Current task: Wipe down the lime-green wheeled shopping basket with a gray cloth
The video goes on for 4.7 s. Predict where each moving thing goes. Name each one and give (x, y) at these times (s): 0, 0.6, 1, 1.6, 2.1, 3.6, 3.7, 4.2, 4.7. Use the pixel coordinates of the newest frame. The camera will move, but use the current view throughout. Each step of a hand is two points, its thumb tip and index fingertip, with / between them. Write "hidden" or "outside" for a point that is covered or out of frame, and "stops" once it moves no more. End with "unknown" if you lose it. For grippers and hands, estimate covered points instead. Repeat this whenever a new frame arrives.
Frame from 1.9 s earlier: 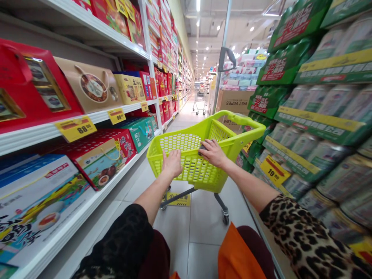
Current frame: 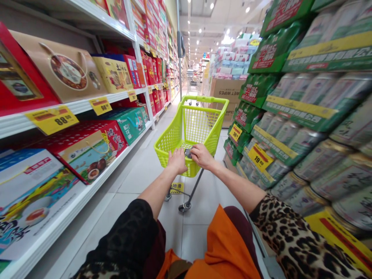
gray cloth: (190, 153) (198, 152) (199, 150) (203, 149) (201, 150) (196, 150) (190, 151) (201, 150) (205, 151)
left hand: (185, 167)/(184, 148) (186, 166)/(184, 148) (184, 166)/(181, 148) (182, 164)/(181, 148) (177, 164)/(178, 149) (180, 164)/(180, 149) stops
right hand: (192, 153)/(189, 153) (197, 157)/(194, 154) (199, 154)/(195, 147) (204, 154)/(201, 148) (201, 155)/(198, 150) (198, 156)/(193, 151) (193, 156)/(188, 151) (203, 156)/(197, 150) (207, 155)/(202, 150)

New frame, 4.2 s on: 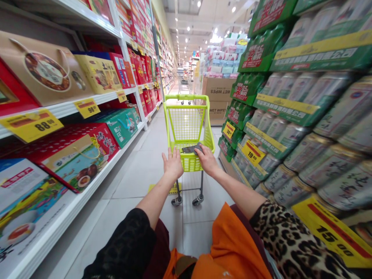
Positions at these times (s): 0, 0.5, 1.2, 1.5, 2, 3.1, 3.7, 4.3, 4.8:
gray cloth: (198, 150) (202, 150) (195, 150) (195, 152) (182, 150) (185, 153) (187, 154) (180, 154) (179, 154)
left hand: (180, 164)/(179, 149) (180, 165)/(180, 149) (193, 153)/(193, 142) (198, 156)/(198, 151) (183, 156)/(183, 148) (187, 155)/(190, 151) (187, 154)/(190, 150) (181, 154)/(184, 150) (179, 153)/(182, 151)
right hand: (200, 155)/(194, 150) (204, 154)/(198, 149) (191, 161)/(190, 147) (203, 161)/(201, 149) (195, 163)/(193, 151) (198, 165)/(195, 151) (198, 165)/(194, 152) (198, 165)/(193, 152) (201, 165)/(196, 153)

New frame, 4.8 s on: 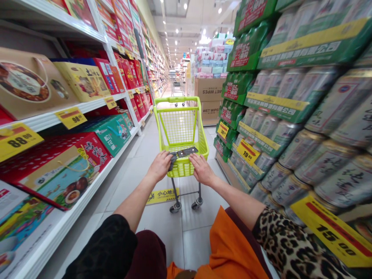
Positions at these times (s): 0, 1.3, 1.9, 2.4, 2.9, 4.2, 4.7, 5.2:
lime-green wheeled shopping basket: (181, 137) (176, 140) (165, 144) (159, 147) (159, 151) stops
gray cloth: (171, 160) (202, 159) (200, 162) (189, 158) (182, 155) (168, 150) (152, 149) (144, 146)
left hand: (170, 160)/(174, 157) (200, 166)/(202, 161) (203, 164)/(202, 161) (189, 157)/(188, 154) (182, 154)/(183, 152) (165, 152)/(170, 148) (152, 149)/(155, 145) (143, 146)/(147, 144)
right hand: (195, 170)/(188, 158) (214, 156)/(210, 149) (206, 154)/(203, 151) (208, 157)/(205, 150) (210, 160)/(206, 152) (198, 164)/(194, 151) stops

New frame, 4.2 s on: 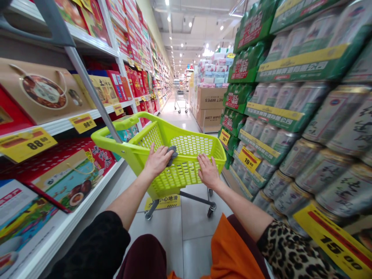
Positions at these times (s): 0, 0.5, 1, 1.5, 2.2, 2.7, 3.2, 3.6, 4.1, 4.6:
gray cloth: (171, 155) (157, 153) (150, 151) (163, 153) (177, 151) (182, 157) (179, 154) (181, 156) (187, 156) (187, 155)
left hand: (169, 157)/(173, 153) (157, 154)/(160, 150) (149, 151)/(153, 149) (162, 155)/(166, 150) (173, 148)/(174, 145) (187, 163)/(189, 153) (179, 155)/(180, 148) (180, 157)/(181, 153) (189, 159)/(188, 153) (184, 159)/(184, 147)

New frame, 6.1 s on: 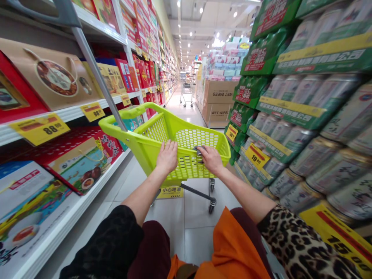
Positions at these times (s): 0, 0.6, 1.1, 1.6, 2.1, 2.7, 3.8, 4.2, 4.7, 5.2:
lime-green wheeled shopping basket: (169, 147) (169, 147) (169, 146) (171, 147) (172, 147) (171, 147) (171, 149) (171, 148) (172, 149) (177, 149)
gray cloth: (199, 153) (196, 150) (210, 151) (214, 150) (191, 147) (193, 147) (196, 148) (179, 146) (195, 148) (163, 142)
left hand: (176, 158)/(177, 142) (181, 158)/(180, 142) (177, 158)/(176, 142) (172, 156)/(172, 140) (175, 156)/(176, 141) (171, 155)/(172, 140) (167, 155)/(168, 139) (168, 155)/(168, 140) (161, 153)/(160, 137) (158, 155)/(160, 139)
right hand: (202, 155)/(197, 148) (199, 152)/(194, 145) (214, 153)/(209, 145) (219, 152)/(213, 145) (194, 150)/(188, 142) (196, 150)/(190, 143) (200, 150)/(195, 143) (184, 148)/(178, 140) (202, 149)/(196, 142) (168, 143)/(160, 133)

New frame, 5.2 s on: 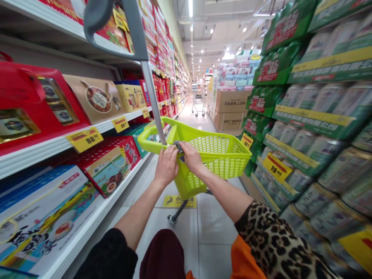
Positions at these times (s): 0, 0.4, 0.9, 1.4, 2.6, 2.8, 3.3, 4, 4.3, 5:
gray cloth: (180, 150) (199, 153) (190, 150) (175, 172) (157, 159) (159, 160) (162, 177) (165, 178) (156, 153) (170, 157)
left hand: (176, 162)/(178, 148) (168, 163)/(165, 147) (171, 162)/(163, 151) (174, 175)/(179, 172) (158, 196)/(155, 180) (163, 195)/(160, 179) (159, 180)/(158, 174) (173, 183)/(173, 180) (163, 189)/(158, 178) (167, 193)/(164, 178)
right hand: (184, 151)/(177, 142) (207, 156)/(200, 149) (198, 152)/(190, 143) (182, 187)/(173, 174) (167, 165)/(158, 164) (166, 168)/(159, 167) (172, 179)/(161, 175) (175, 185)/(164, 178) (167, 159)/(155, 155) (180, 162)/(169, 159)

